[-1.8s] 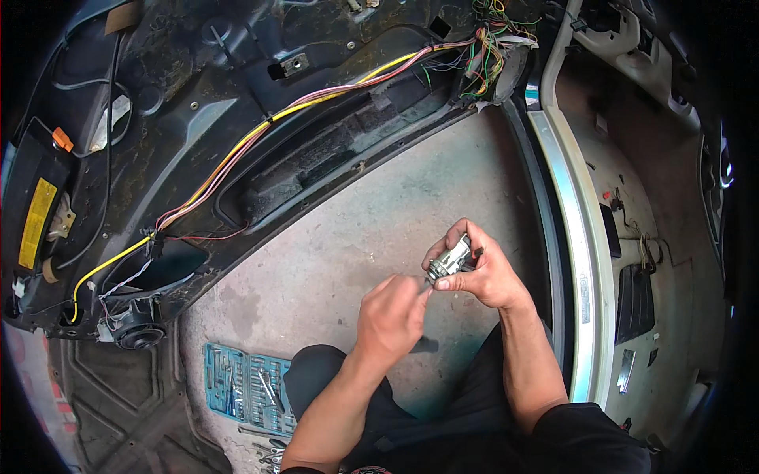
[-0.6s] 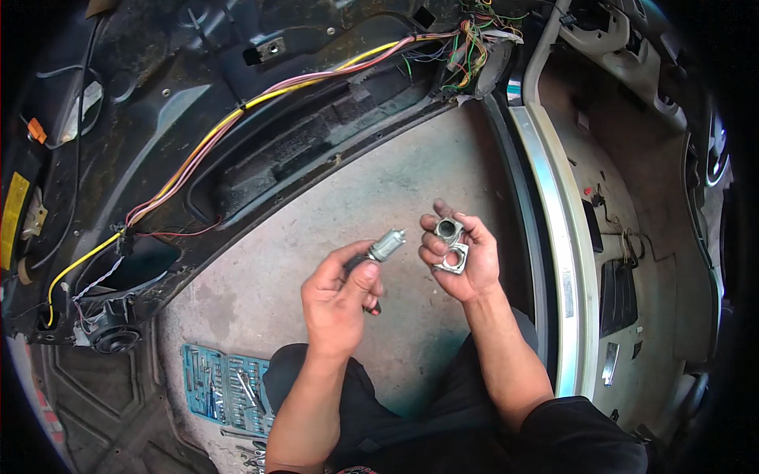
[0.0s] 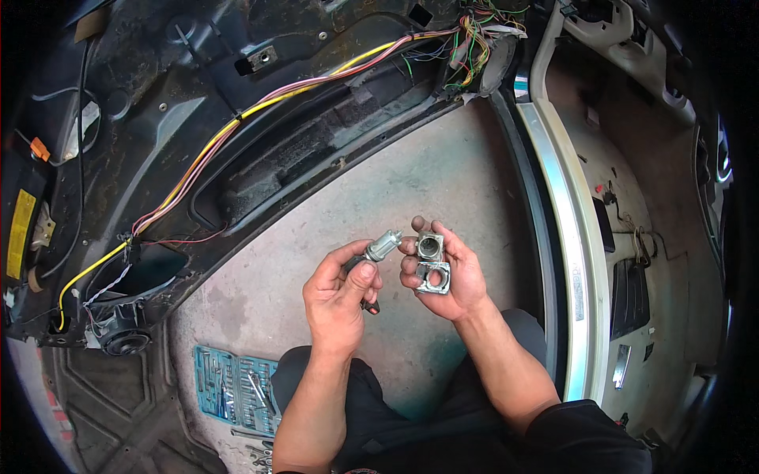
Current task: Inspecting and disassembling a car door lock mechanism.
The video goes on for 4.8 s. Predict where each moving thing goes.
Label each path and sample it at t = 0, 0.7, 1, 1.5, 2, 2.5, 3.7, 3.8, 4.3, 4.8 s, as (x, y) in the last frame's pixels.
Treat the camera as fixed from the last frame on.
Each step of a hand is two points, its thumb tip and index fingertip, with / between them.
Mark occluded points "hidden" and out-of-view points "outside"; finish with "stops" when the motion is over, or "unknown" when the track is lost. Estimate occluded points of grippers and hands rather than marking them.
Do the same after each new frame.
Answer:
metal lock housing: (429, 246) (434, 247) (440, 243) (432, 249) (428, 247) (432, 248) (468, 230) (485, 205) (459, 222) (417, 249)
lock cylinder with keys: (378, 249) (376, 253) (386, 259) (324, 320) (425, 320) (339, 308) (380, 279) (386, 274) (418, 247) (390, 275)
blue-handled screwdriver: hidden hidden hidden hidden hidden hidden (201, 412) (201, 412) (201, 412) (220, 389)
metal lock bracket: (433, 277) (438, 283) (440, 280) (438, 281) (433, 278) (445, 276) (467, 253) (485, 232) (467, 255) (418, 290)
left hand: (370, 261)/(365, 243) (366, 263)/(366, 241) (376, 271)/(371, 252) (402, 307)/(418, 253) (422, 311)/(416, 253) (414, 307)/(420, 258) (432, 244)/(419, 230) (434, 242)/(408, 219) (235, 376)/(232, 374) (217, 395)/(213, 395)
right hand: (443, 223)/(418, 221) (451, 224)/(419, 222) (457, 223)/(428, 221) (442, 226)/(422, 224) (440, 231)/(420, 219) (439, 227)/(417, 224) (468, 214)/(442, 211) (485, 200)/(463, 196) (469, 220)/(450, 215) (434, 223)/(397, 239)

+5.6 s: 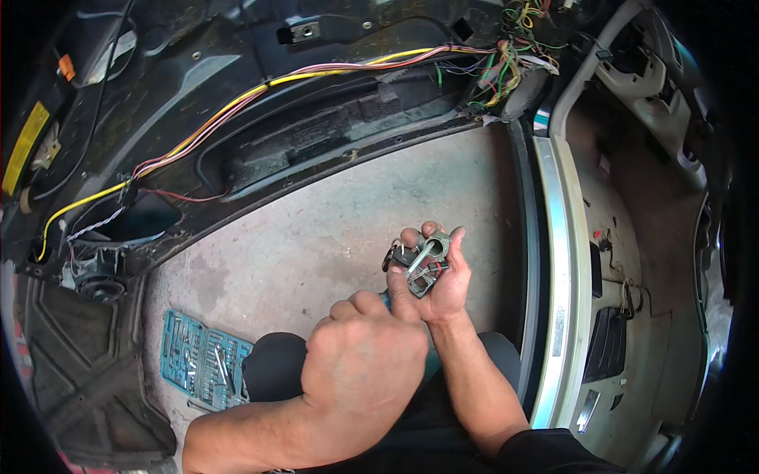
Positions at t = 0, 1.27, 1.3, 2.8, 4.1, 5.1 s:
metal lock housing: (436, 246) (428, 251) (428, 251) (404, 281) (399, 245) (389, 251)
lock cylinder with keys: (403, 256) (396, 260) (396, 262) (393, 315) (397, 288) hidden
blue-handled screwdriver: (391, 292) (306, 358) (308, 359) (360, 262) (402, 255) (506, 276)
metal lock bracket: (425, 280) (420, 278) (420, 278) (414, 311) hidden hidden
left hand: (380, 328)/(387, 277) (385, 322)/(379, 286) (386, 322)/(380, 287) (393, 265)/(396, 254) (372, 232)/(377, 236) (373, 236)/(379, 231)
right hand: (461, 226)/(425, 234) (462, 229)/(420, 242) (462, 230)/(419, 242) (428, 237)/(385, 279) (391, 255)/(391, 253) (385, 262)/(406, 258)

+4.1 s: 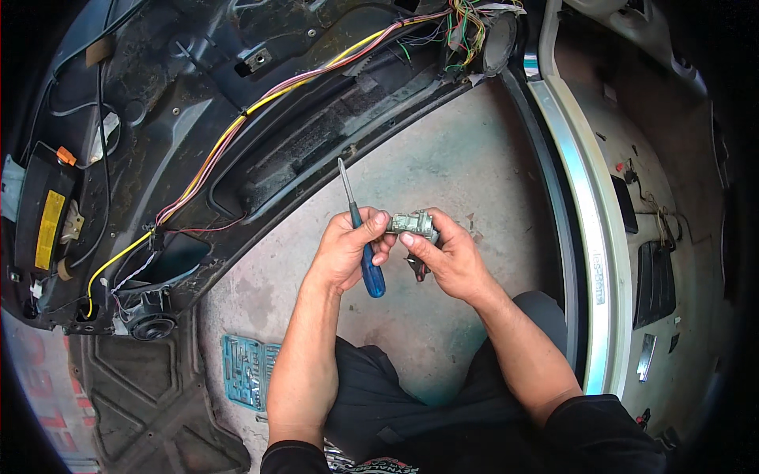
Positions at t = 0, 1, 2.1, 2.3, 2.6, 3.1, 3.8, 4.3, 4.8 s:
metal lock housing: (412, 224) (405, 231) (397, 240) (393, 244) (399, 239) (403, 235) (411, 226) (427, 212) (426, 212)
lock cylinder with keys: (419, 265) hidden hidden hidden hidden hidden hidden (434, 265) (434, 266)
blue-handled screwdriver: (359, 231) (370, 241) (381, 251) (379, 252) (380, 249) (381, 241) (375, 237) (368, 235) (365, 227)
left hand: (383, 217)/(390, 220) (386, 221)/(392, 215) (390, 222)/(402, 223) (391, 215)/(398, 226) (392, 214)/(397, 225) (393, 213)/(401, 220) (387, 211)/(395, 210) (384, 204)/(399, 213) (404, 226)/(406, 216)
right hand: (404, 235)/(406, 233) (401, 243)/(422, 234) (402, 252)/(416, 234) (399, 256)/(411, 233) (402, 253)/(415, 233) (402, 245)/(419, 232) (405, 231)/(417, 228) (439, 202)/(423, 229) (444, 196)/(415, 224)

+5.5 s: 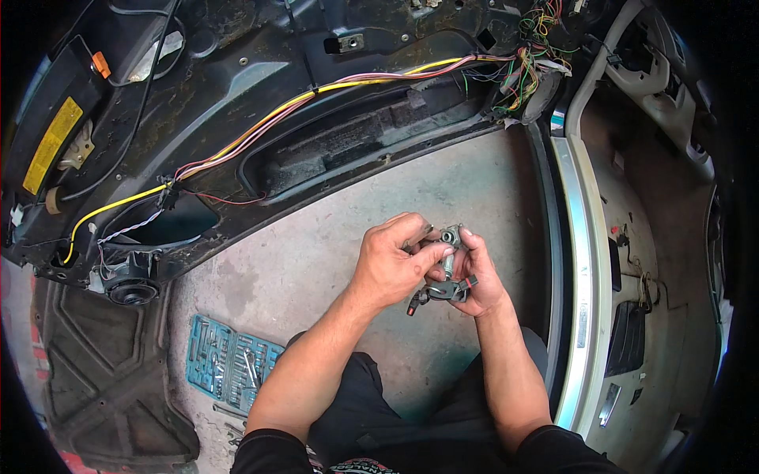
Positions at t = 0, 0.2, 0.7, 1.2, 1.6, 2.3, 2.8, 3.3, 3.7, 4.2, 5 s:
metal lock housing: (451, 236) (451, 235) (449, 237) (452, 239) (459, 247) (451, 237) (456, 234) (460, 236) (474, 236) (472, 233) (459, 232)
lock cylinder with keys: (441, 288) (443, 289) (440, 289) (442, 290) (440, 296) (436, 279) (438, 272) (442, 273) (449, 284) (448, 272) (440, 271)
blue-handled screwdriver: (415, 244) (413, 242) (420, 245) (412, 246) (416, 254) (411, 236) (332, 291) (334, 289) (380, 245) (398, 212) hidden
left hand: (441, 248)/(434, 240) (449, 250)/(444, 239) (446, 251)/(433, 241) (441, 252)/(444, 231) (450, 259)/(456, 240) (426, 259)/(411, 223) (391, 269)/(414, 232) (402, 269)/(418, 242) (381, 257)/(378, 252) (415, 219)/(406, 212) (436, 249)/(445, 237)
right hand: (465, 228)/(436, 245) (467, 226)/(431, 239) (466, 227)/(427, 258) (466, 226)/(442, 252) (468, 234)/(433, 253) (471, 227)/(446, 241) (474, 224)/(447, 236) (466, 232)/(447, 244) (490, 228)/(466, 254) (488, 226)/(464, 243) (467, 231)/(442, 239)

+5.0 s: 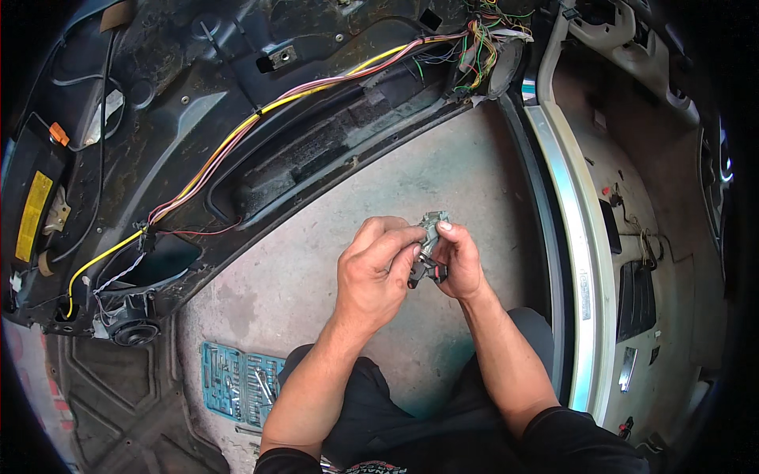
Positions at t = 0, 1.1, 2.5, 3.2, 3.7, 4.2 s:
metal lock housing: (433, 225) (410, 247) (403, 254) (404, 253) (418, 258) (410, 267)
lock cylinder with keys: (421, 268) hidden hidden hidden (438, 273) (430, 280)
left hand: (411, 247)/(417, 233) (395, 235)/(403, 233) (392, 238)/(401, 234) (395, 237)/(406, 237) (408, 235)/(418, 240) (404, 242)/(413, 250)
right hand: (442, 222)/(419, 234) (401, 260)/(425, 246) (393, 271)/(418, 250) (396, 269)/(419, 251) (409, 274)/(435, 259) (400, 284)/(425, 268)

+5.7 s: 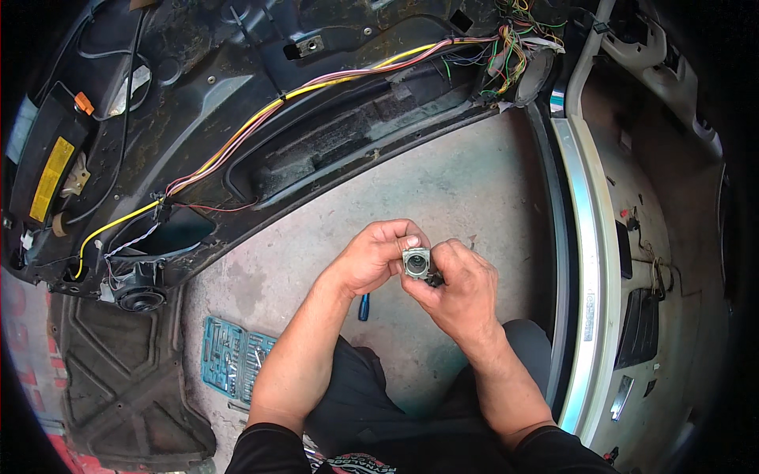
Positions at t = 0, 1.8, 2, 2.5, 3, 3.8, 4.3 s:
metal lock housing: (416, 262) (422, 258) (423, 257) (404, 241) stops
lock cylinder with keys: (434, 280) (438, 275) (438, 275) (432, 269) stops
left hand: (416, 236)/(421, 248) (412, 233)/(418, 242) (411, 230)/(417, 240) (394, 216)/(403, 224) (385, 210)/(395, 218) (386, 210)/(397, 217) (396, 217)/(407, 225)
right hand: (410, 275)/(431, 266) (406, 269)/(437, 267) (407, 268)/(437, 265) (428, 280)/(438, 237) (425, 278)/(430, 233) (423, 270)/(423, 234) (411, 270)/(422, 222)

